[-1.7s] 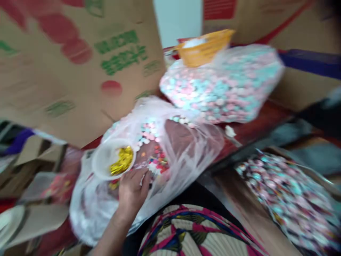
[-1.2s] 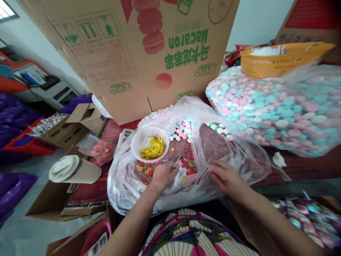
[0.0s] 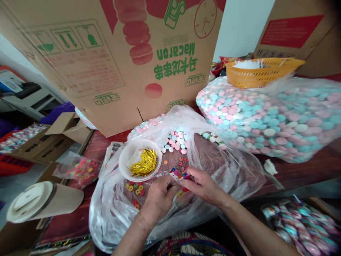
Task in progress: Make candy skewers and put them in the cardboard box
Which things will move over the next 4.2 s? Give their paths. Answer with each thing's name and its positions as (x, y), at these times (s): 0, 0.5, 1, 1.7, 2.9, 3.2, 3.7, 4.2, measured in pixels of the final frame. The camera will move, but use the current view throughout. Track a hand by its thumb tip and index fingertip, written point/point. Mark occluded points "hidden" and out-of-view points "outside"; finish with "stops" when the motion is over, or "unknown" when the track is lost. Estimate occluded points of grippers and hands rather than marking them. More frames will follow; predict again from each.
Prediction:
pink, blue, green and white candy skewer: (212, 138) (212, 138) (212, 138) (207, 148) (197, 178) (192, 190) (184, 194) (185, 191)
clear printed candy wrapper: (177, 178) (177, 178) (176, 179) (164, 181) (175, 185) (178, 193) (182, 195) (183, 192)
left hand: (177, 185)/(176, 192) (175, 184)/(173, 191) (175, 184)/(173, 191) (156, 188)/(162, 182) (177, 199)/(173, 184) (187, 206)/(177, 195) (199, 216)/(189, 199) (191, 205)/(186, 195)
right hand: (180, 180)/(182, 184) (180, 170)/(190, 181) (178, 172)/(189, 183) (221, 152)/(218, 154) (220, 175)/(215, 178) (218, 184)/(215, 191) (212, 180)/(211, 187) (207, 181)/(210, 188)

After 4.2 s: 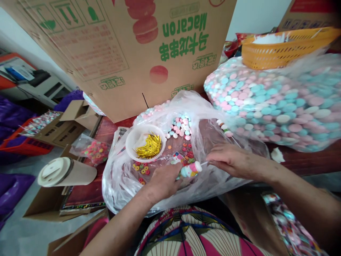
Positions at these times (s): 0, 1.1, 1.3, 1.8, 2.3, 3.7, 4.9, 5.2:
pink, blue, green and white candy skewer: (186, 171) (183, 176) (174, 186) (167, 172) (151, 199) (102, 200) (115, 176) (123, 172)
clear printed candy wrapper: (185, 172) (185, 172) (177, 182) (172, 167) (160, 194) (122, 190) (128, 170) (134, 166)
left hand: (192, 183)/(187, 175) (193, 183)/(193, 174) (182, 175)/(186, 183) (173, 168)/(174, 171) (168, 179)/(170, 183) (123, 172)/(126, 173) (128, 152)/(131, 152) (134, 147)/(136, 149)
right hand: (208, 162)/(211, 169) (192, 161)/(177, 159) (187, 158)/(174, 155) (171, 169)/(174, 171) (170, 167)/(163, 165) (148, 149)/(150, 150) (141, 147)/(137, 140) (147, 144)/(149, 146)

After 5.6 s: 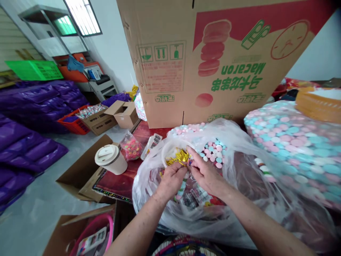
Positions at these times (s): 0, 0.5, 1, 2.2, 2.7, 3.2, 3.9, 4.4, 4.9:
pink, blue, green and white candy skewer: (182, 186) (189, 204) (213, 162) hidden hidden hidden hidden hidden hidden
clear printed candy wrapper: (182, 185) (190, 202) (213, 163) hidden hidden hidden hidden hidden hidden
clear printed candy wrapper: hidden hidden hidden hidden hidden (205, 190) (220, 188) (220, 184) (214, 180)
gold twist tie: (188, 164) (196, 187) (208, 178) hidden hidden hidden hidden hidden hidden
left hand: (187, 168)/(188, 174) (196, 187)/(201, 184) (192, 160)/(204, 165) unknown
right hand: (190, 166)/(185, 147) (195, 190)/(192, 195) (218, 179)/(217, 187) (291, 217)/(279, 215) unknown

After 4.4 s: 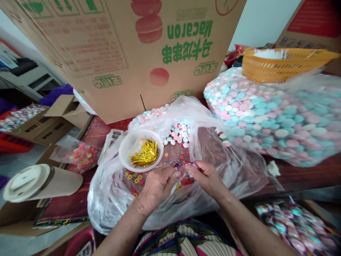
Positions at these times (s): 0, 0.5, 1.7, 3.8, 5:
white, green and pink candy skewer: (223, 137) (223, 137) (206, 161) (204, 162) (214, 147)
clear printed candy wrapper: (181, 171) (173, 171) (171, 174) (175, 175) (177, 178)
left hand: (181, 175)/(178, 184) (161, 178)/(166, 178) (159, 182)/(165, 177) (168, 180)/(169, 178) (168, 183)/(173, 183)
right hand: (185, 167)/(194, 177) (231, 148)/(231, 151) (224, 177)/(223, 177) (229, 173)/(224, 176) (200, 182)/(196, 179)

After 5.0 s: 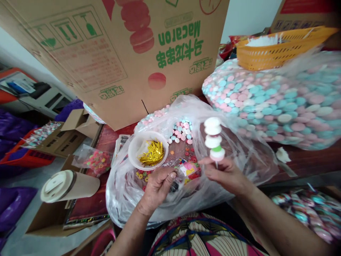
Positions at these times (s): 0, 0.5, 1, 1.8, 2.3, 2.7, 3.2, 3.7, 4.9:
white, green and pink candy skewer: (214, 139) (220, 145) (213, 162) (214, 159) (214, 168) (213, 167) (215, 163) (214, 170) (213, 171)
clear printed candy wrapper: (183, 171) (177, 168) (181, 169) (182, 170) (183, 170) (183, 167) (185, 169) stops
left hand: (175, 176)/(179, 176) (168, 174)/(171, 173) (172, 175)/(174, 182) (172, 175)/(175, 181) (174, 172)/(172, 183) (175, 174)/(176, 179) stops
right hand: (204, 172)/(201, 171) (230, 167)/(223, 166) (240, 163)/(228, 161) (243, 160)/(231, 157) (244, 167)/(230, 165) (244, 166)/(233, 163) (243, 165)/(233, 161) (242, 169)/(230, 166) (240, 172)/(230, 169)

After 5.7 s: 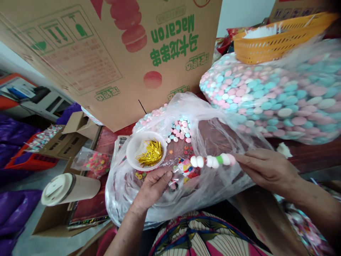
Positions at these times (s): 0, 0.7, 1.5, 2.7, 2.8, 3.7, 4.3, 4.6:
white, green and pink candy skewer: (213, 161) (210, 161) (210, 160) (206, 174) (204, 175) (189, 178) (184, 179) (181, 179)
clear printed candy wrapper: (182, 169) (181, 168) (182, 166) (185, 171) (187, 174) (186, 179) (185, 177) (184, 177)
left hand: (172, 174)/(175, 183) (174, 176)/(176, 181) (171, 174)/(172, 185) (178, 176)/(179, 182) (180, 175)/(181, 180) (201, 188)/(193, 181) (202, 187)/(198, 169) (185, 190)/(182, 181)
right hand: (241, 161)/(230, 157) (239, 162)/(228, 159) (236, 164)/(229, 158) (231, 172)/(221, 174) (227, 169)/(221, 175) (218, 165)/(225, 174) (200, 179)/(200, 181) (211, 169)/(216, 175)

